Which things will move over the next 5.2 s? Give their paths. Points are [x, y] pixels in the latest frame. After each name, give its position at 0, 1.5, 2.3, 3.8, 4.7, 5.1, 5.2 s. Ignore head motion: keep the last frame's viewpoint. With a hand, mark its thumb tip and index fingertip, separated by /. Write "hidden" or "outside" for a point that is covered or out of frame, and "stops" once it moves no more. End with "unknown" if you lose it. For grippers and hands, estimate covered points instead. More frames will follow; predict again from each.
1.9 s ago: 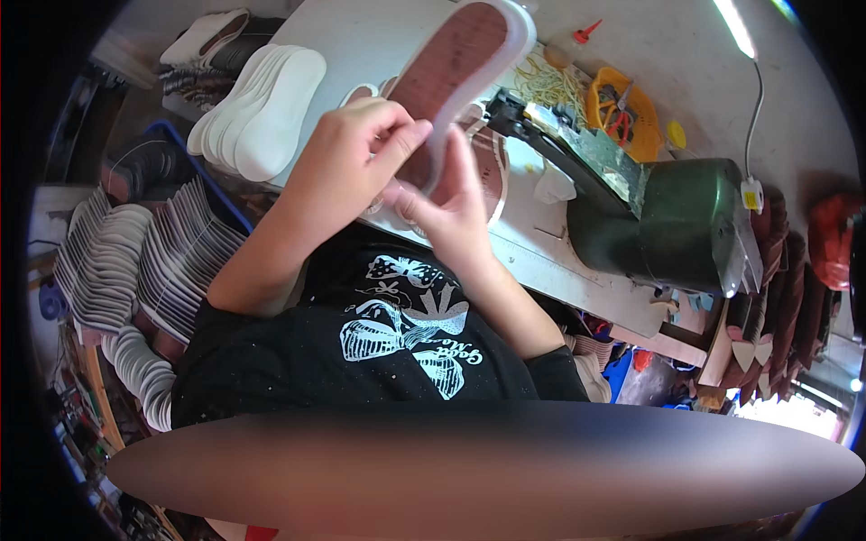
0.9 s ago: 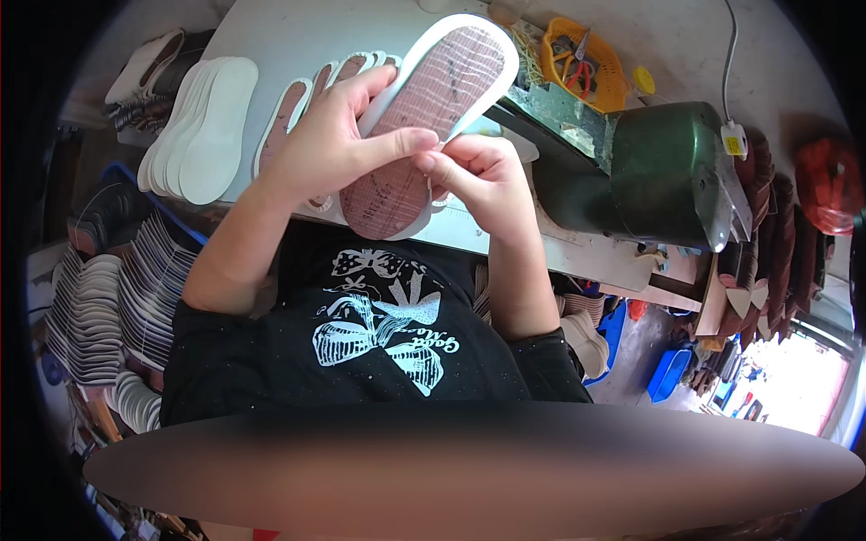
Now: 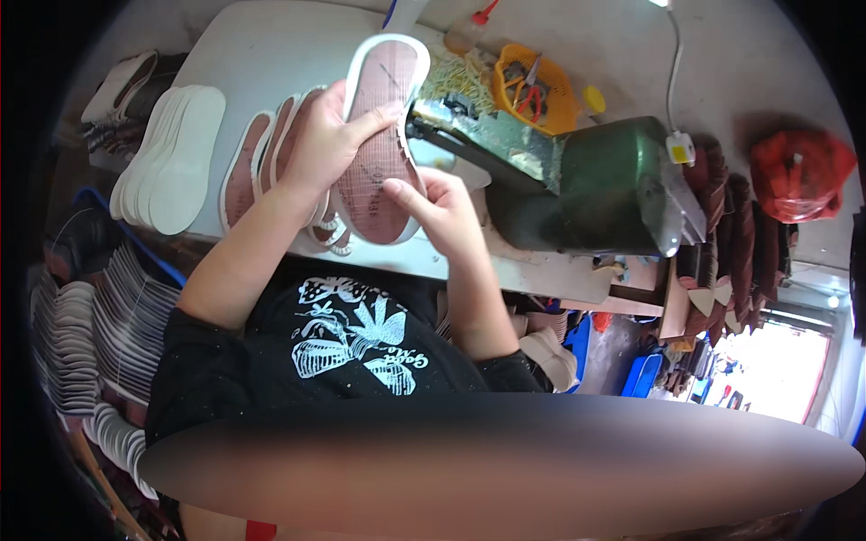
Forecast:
pink insole with white edging: [380, 139] [391, 93] [390, 168] [415, 95] [359, 164] [426, 168] [430, 158]
left hand: [400, 108]/[398, 91] [422, 89]/[398, 75] [425, 103]/[387, 134] [419, 94]/[417, 82] [422, 117]/[388, 129] [433, 105]/[387, 128] [439, 98]/[387, 116]
right hand: [396, 179]/[387, 185] [454, 109]/[418, 116] [401, 175]/[394, 181] [442, 114]/[412, 117] [443, 117]/[423, 121] [439, 203]/[425, 202] [441, 199]/[427, 199]

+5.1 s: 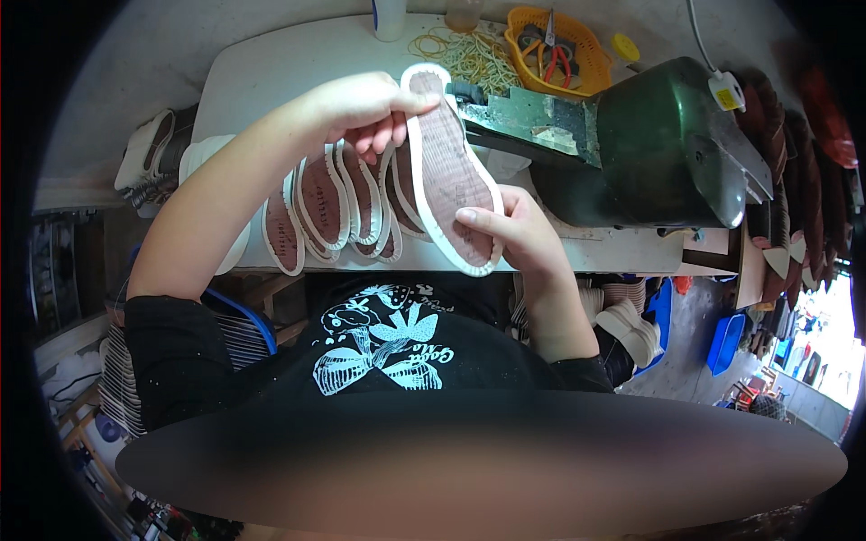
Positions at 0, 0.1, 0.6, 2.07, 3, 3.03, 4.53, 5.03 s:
pink insole with white edging: [447, 169] [448, 159] [352, 162] [349, 172] [363, 175] stops
pink insole with white edging: hidden hidden hidden [198, 219] [396, 220] [394, 221] [382, 173] [445, 123]
left hand: [436, 101]/[396, 137] [441, 92]/[393, 126] [288, 30]/[308, 65] [184, 216]/[178, 223] [369, 203]/[379, 182] [376, 208]/[383, 187] [364, 150]/[374, 134] [438, 77]/[415, 69]
right hand: [466, 205]/[453, 205] [468, 200]/[456, 201] [371, 181]/[363, 182] [325, 274]/[325, 240] [398, 242]/[364, 202] [398, 245]/[369, 207] [424, 245]/[418, 214] [464, 167]/[447, 157]

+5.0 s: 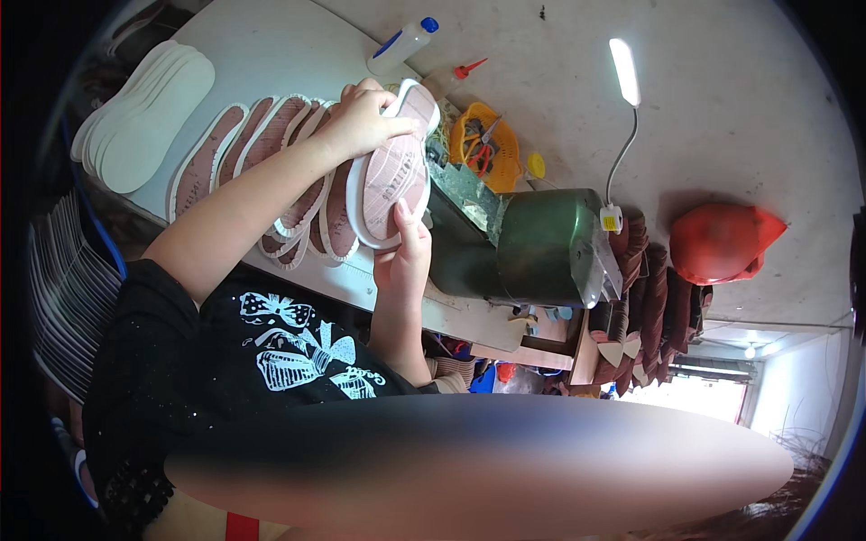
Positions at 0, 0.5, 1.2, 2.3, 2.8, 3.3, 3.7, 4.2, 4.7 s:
pink insole with white edging: [396, 165] [395, 138] [368, 121] [380, 175] [395, 150] [402, 132] [367, 112] [363, 204] [401, 175]
left hand: [410, 127]/[392, 110] [410, 104]/[384, 91] [399, 133]/[382, 114] [402, 148]/[376, 141] [416, 119]/[381, 112] [410, 122]/[419, 101] [391, 131]/[381, 118] [401, 153]/[375, 164] [422, 118]/[385, 120]
right hand: [403, 206]/[387, 192] [398, 176]/[379, 168] [428, 159]/[395, 153] [398, 172]/[383, 168] [378, 199]/[358, 197] [409, 157]/[379, 153] [421, 153]/[390, 150] [429, 169]/[397, 164] [419, 194]/[395, 185]

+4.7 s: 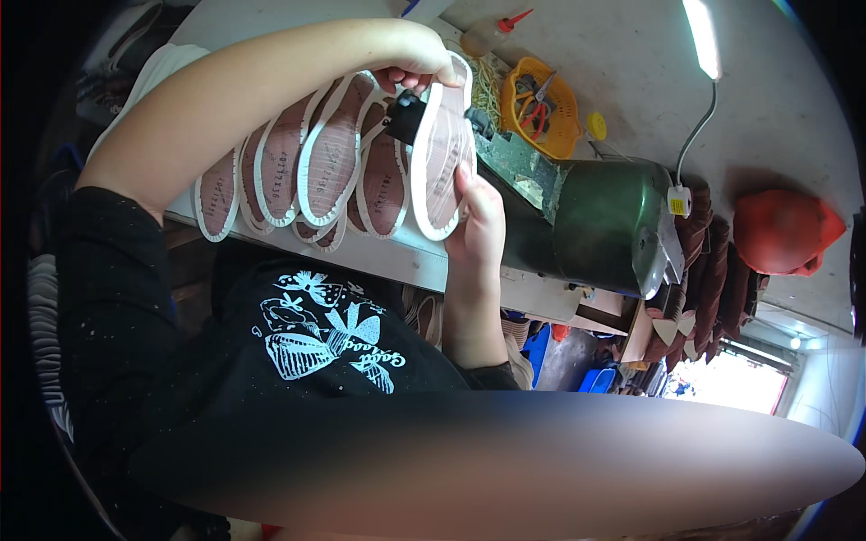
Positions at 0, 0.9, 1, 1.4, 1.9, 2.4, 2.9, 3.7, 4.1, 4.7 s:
pink insole with white edging: [444, 146] [307, 128] stops
pink insole with white edging: hidden [182, 128] [184, 125] [178, 137] [315, 205] [350, 220] [367, 192] [379, 205] [384, 226] [383, 201]
left hand: [462, 83]/[419, 88] [152, 150]/[153, 137] [159, 152]/[153, 142] [164, 140]/[155, 142] [285, 208]/[263, 212] [315, 207]/[360, 187] [359, 188]/[362, 154] [377, 253]/[377, 182] [381, 290]/[398, 192] [389, 216]/[395, 160]
right hand: [465, 170]/[437, 160] [321, 226]/[335, 185] [324, 228]/[336, 191] [318, 236]/[323, 210] [317, 200]/[349, 149] [369, 185]/[361, 160] [366, 227]/[366, 181] [367, 256]/[360, 245] [389, 244]/[383, 226] [384, 248]/[372, 240]

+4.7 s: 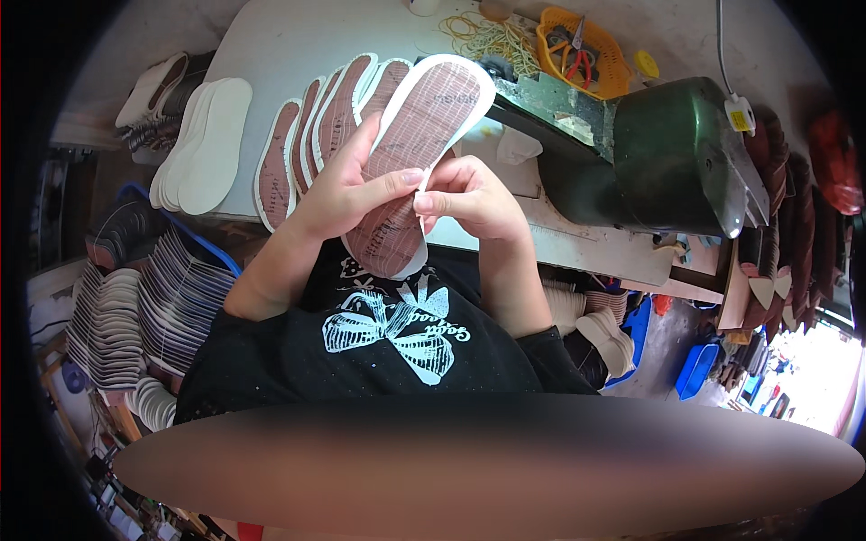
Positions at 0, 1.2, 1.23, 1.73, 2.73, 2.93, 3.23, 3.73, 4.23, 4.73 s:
pink insole with white edging: [413, 160] [453, 87] [452, 86] [440, 66] [391, 120] [429, 136] [437, 121] [448, 93] [454, 62] [424, 63]
left hand: [416, 170]/[418, 120] [458, 40]/[454, 40] [458, 39]/[454, 39] [468, 33]/[457, 1] [446, 63]/[417, 88] [455, 68]/[420, 105] [453, 88]/[422, 92] [459, 47]/[416, 54] [451, 30]/[441, 2] [455, 64]/[433, 54]
right hand: [422, 204]/[412, 200] [447, 150]/[429, 153] [447, 147]/[428, 150] [458, 91]/[433, 94] [460, 92]/[436, 100] [435, 124]/[419, 126] [452, 109]/[434, 116] [439, 147]/[426, 145] [458, 81]/[433, 83] [477, 74]/[442, 78]

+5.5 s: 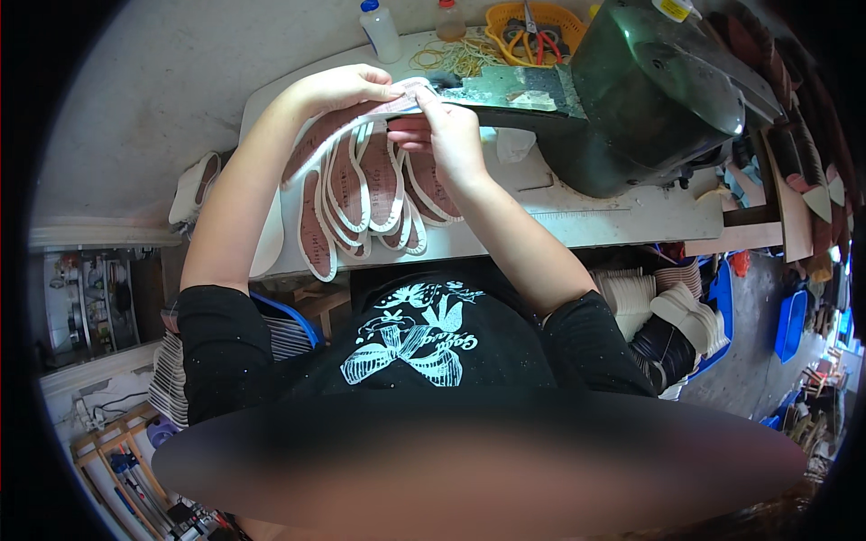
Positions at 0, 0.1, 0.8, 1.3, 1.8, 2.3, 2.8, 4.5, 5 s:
pink insole with white edging: [359, 122] [351, 141] [431, 143] [340, 177] [318, 185] [318, 185] [318, 185] [318, 185] hidden
pink insole with white edging: [242, 204] [242, 204] [242, 204] [242, 204] [243, 213] [314, 164] [355, 199] [413, 122] [387, 107]
left hand: [403, 93]/[391, 105] [406, 98]/[388, 111] [418, 71]/[391, 105] [268, 218]/[247, 212] [267, 220]/[262, 216] [369, 223]/[346, 202] [352, 164]/[379, 148] [426, 77]/[404, 74] [419, 61]/[411, 48]
right hand: [422, 90]/[401, 107] [421, 92]/[402, 108] [452, 167]/[441, 176] [351, 217]/[364, 189] [377, 222]/[377, 179] [354, 196]/[355, 164] [412, 156]/[381, 165] [460, 142]/[448, 145] [432, 107]/[418, 112]

